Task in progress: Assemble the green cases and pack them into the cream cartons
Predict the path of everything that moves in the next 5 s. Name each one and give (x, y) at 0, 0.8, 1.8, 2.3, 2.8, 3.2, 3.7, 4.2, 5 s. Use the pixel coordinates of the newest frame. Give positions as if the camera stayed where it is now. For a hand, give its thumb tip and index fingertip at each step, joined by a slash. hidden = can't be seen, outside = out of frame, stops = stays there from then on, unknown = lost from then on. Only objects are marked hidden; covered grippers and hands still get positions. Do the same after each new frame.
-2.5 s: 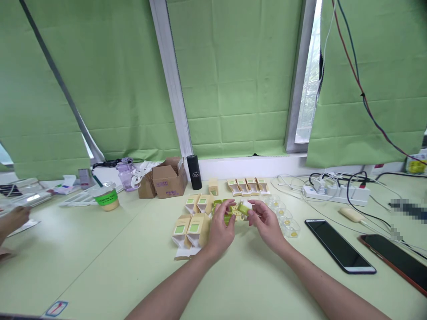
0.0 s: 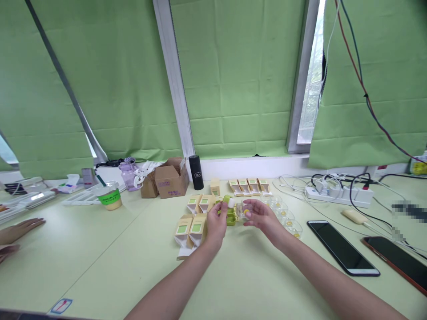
green case body with white insert: (226, 201) (228, 202) (235, 205) (236, 206) (238, 208) (240, 209) (241, 211) (243, 209) (246, 207)
left hand: (227, 200)/(230, 206) (229, 201)/(232, 207) (236, 206)/(236, 209) (238, 207)/(237, 208) (238, 208)/(238, 207) (239, 208)/(239, 209) (241, 211)/(239, 207) (243, 215)/(239, 204) (242, 214)/(237, 205)
right hand: (245, 214)/(245, 204) (250, 207)/(250, 203) (245, 214)/(245, 206) (244, 218)/(245, 208) (243, 220)/(244, 207) (242, 220)/(245, 207) (243, 219)/(245, 207) (246, 215)/(247, 204) (254, 209)/(250, 202)

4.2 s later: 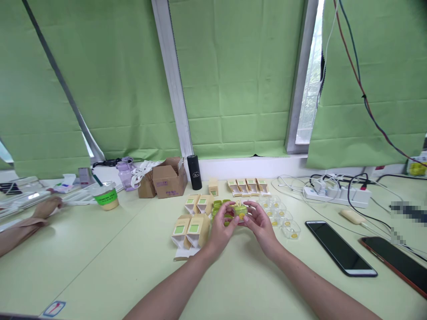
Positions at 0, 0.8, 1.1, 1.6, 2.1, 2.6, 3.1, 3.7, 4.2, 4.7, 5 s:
green case body with white insert: (240, 210) (243, 207) (246, 208) (243, 209) (243, 210) (240, 213) (242, 222) (244, 229) stops
clear plastic case shell: (241, 215) (245, 212) (247, 212) (245, 212) (246, 211) (243, 215) (243, 228) (244, 235) stops
left hand: (241, 216)/(236, 205) (239, 215)/(235, 205) (241, 216)/(236, 209) (239, 214)/(234, 206) (240, 218)/(234, 203) (242, 222)/(240, 205) (245, 233)/(245, 217) (248, 239)/(249, 226) (242, 221)/(243, 212) (235, 204)/(239, 199) (237, 204)/(239, 200)
right hand: (243, 216)/(245, 204) (252, 209)/(248, 202) (252, 210)/(250, 204) (251, 211)/(251, 202) (243, 216)/(252, 200) (243, 219)/(250, 202) (258, 212)/(260, 201) (256, 213)/(257, 205) (256, 213)/(256, 206) (253, 209)/(253, 211) (252, 209)/(252, 212)

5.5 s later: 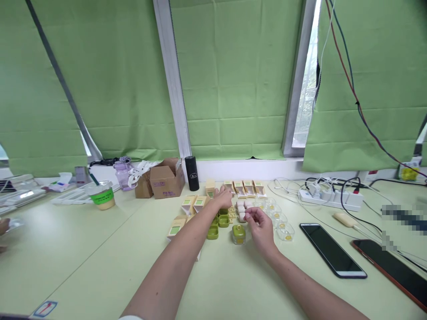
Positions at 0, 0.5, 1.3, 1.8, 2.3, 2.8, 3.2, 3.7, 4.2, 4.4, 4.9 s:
cream carton with green label: (228, 187) (222, 180) (240, 196) (239, 200) (234, 219) (233, 218) (224, 211) (222, 206) (225, 210) (225, 210) (229, 211)
left hand: (235, 202)/(234, 196) (219, 190)/(227, 180) (222, 245)/(237, 231) (237, 214)/(230, 197) (222, 218)/(230, 209) (223, 221)/(231, 217) (225, 219)/(222, 204) (220, 211)/(209, 195) (221, 210)/(215, 201) (221, 209)/(218, 203) (223, 213)/(221, 201)
right hand: (245, 213)/(245, 215) (245, 212)/(244, 212) (241, 200)/(238, 196) (239, 211)/(238, 201) (249, 217)/(244, 202) (250, 218)/(243, 205) (249, 218)/(243, 205) (247, 219)/(241, 207) (244, 221)/(234, 209) (244, 219)/(234, 209) (245, 215)/(238, 207)

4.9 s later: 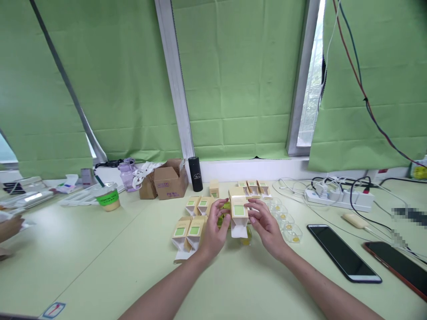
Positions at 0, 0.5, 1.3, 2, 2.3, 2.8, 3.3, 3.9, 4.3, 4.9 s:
left hand: (229, 214)/(227, 201) (236, 221)/(235, 207) (237, 218)/(235, 208) (239, 222)/(238, 206) (247, 239)/(238, 203) (241, 226)/(237, 204) (237, 221)/(233, 206) stops
right hand: (252, 216)/(245, 208) (251, 218)/(244, 207) (247, 220)/(244, 208) (248, 217)/(246, 208) (250, 214)/(248, 206) (247, 217)/(245, 208) (249, 220)/(243, 209) stops

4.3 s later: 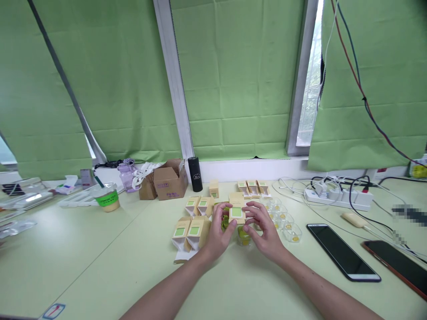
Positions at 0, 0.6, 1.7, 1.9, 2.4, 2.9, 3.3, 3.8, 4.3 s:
green case body with white insert: (244, 233) (244, 233) (244, 233) (244, 233) (244, 233) (244, 234) (244, 232) (253, 211) (259, 202)
clear plastic case shell: (244, 241) (244, 241) (244, 241) (244, 241) (244, 241) (245, 241) (244, 239) (250, 217) (256, 207)
cream carton with green label: (237, 211) (238, 210) (237, 210) (236, 206) (235, 203) (229, 207) (232, 208) (233, 212) (246, 232)
left hand: (236, 219)/(232, 208) (238, 221)/(233, 207) (238, 221)/(233, 207) (236, 220)/(233, 206) (233, 216)/(228, 202) (231, 212)/(220, 200) (228, 211)/(222, 199) (229, 214)/(224, 200) (238, 234)/(239, 218)
right hand: (245, 224)/(242, 210) (245, 221)/(243, 209) (245, 220)/(243, 209) (245, 220)/(243, 208) (245, 224)/(243, 204) (246, 227)/(238, 217) (247, 240)/(244, 232) (254, 216)/(252, 209) (260, 204)/(262, 198)

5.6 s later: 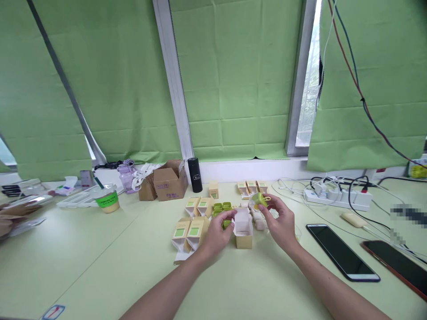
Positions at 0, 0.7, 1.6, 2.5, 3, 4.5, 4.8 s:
green case body with white insert: (261, 199) (248, 208) (246, 220) (243, 228) (242, 230) stops
clear plastic case shell: (257, 204) (244, 213) (244, 227) hidden hidden hidden hidden
right hand: (259, 204)/(263, 196) (250, 214)/(248, 204) (248, 227)/(245, 216) (249, 224)/(245, 227) (247, 224)/(246, 229) (257, 219)/(251, 208) (255, 221)/(251, 209)

